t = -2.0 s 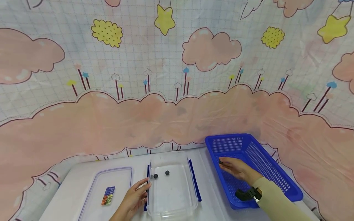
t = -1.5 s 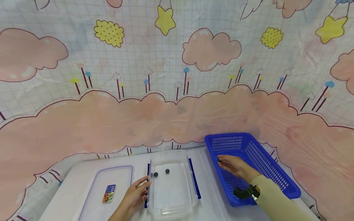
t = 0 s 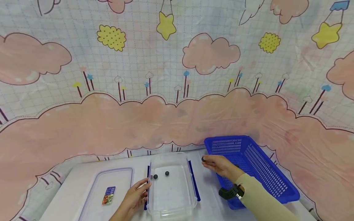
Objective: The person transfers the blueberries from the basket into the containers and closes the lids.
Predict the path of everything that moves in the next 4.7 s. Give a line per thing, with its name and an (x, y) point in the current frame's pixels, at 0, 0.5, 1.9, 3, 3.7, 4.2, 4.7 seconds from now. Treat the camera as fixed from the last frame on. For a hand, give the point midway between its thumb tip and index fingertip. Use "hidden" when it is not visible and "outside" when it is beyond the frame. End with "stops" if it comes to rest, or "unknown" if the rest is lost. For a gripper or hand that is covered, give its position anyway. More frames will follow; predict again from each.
blueberry: (203, 159) (197, 161) (184, 165) (172, 168) (167, 178) (162, 174) (162, 174)
right hand: (199, 158) (193, 159) (180, 164) (168, 167) (165, 175) (172, 160) (221, 146)

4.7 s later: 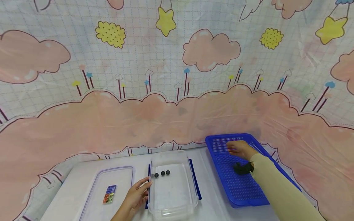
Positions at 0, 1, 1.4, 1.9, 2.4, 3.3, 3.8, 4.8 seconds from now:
blueberry: hidden hidden hidden (238, 164) (241, 158) (231, 153) (221, 151) (204, 159)
right hand: (223, 145) (236, 163) (236, 163) (237, 161) (238, 158) (227, 153) (217, 151) (200, 157)

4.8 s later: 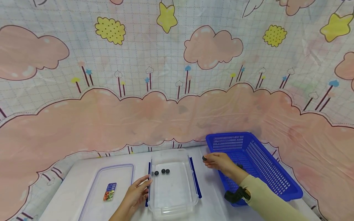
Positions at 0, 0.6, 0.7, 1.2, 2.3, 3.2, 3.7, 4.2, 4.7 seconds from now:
blueberry: (204, 158) (198, 159) (197, 160) (190, 162) (168, 171) (165, 174) (162, 173) stops
right hand: (200, 157) (195, 157) (194, 158) (186, 161) (164, 168) (163, 172) (176, 155) (224, 145) (238, 153)

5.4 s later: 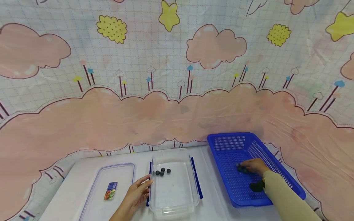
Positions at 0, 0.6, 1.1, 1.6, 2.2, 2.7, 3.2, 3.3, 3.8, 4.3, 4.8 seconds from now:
blueberry: hidden (242, 167) (242, 166) (244, 162) (239, 158) (231, 158) (222, 156) (220, 156) (216, 157) (207, 158) (195, 161)
right hand: (238, 165) (238, 166) (238, 166) (241, 162) (236, 157) (227, 157) (218, 156) (216, 155) (211, 155) (202, 157) (192, 160)

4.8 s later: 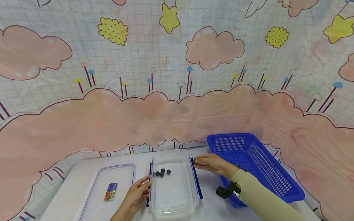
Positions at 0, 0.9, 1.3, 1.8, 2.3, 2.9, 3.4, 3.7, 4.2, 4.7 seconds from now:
blueberry: (194, 161) (181, 164) (175, 164) (170, 167) (168, 174) stops
right hand: (191, 160) (179, 163) (171, 163) (166, 166) (165, 173) (166, 166) (200, 145) (227, 150) (234, 157) (231, 161)

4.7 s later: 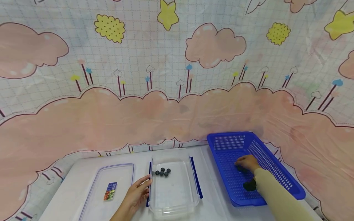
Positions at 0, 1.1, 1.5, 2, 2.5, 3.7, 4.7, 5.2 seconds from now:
blueberry: (237, 164) (238, 160) (236, 156) (229, 155) (225, 156) (212, 154) (198, 156) (192, 161)
right hand: (233, 163) (235, 159) (232, 156) (225, 155) (222, 155) (208, 153) (194, 154) (188, 158)

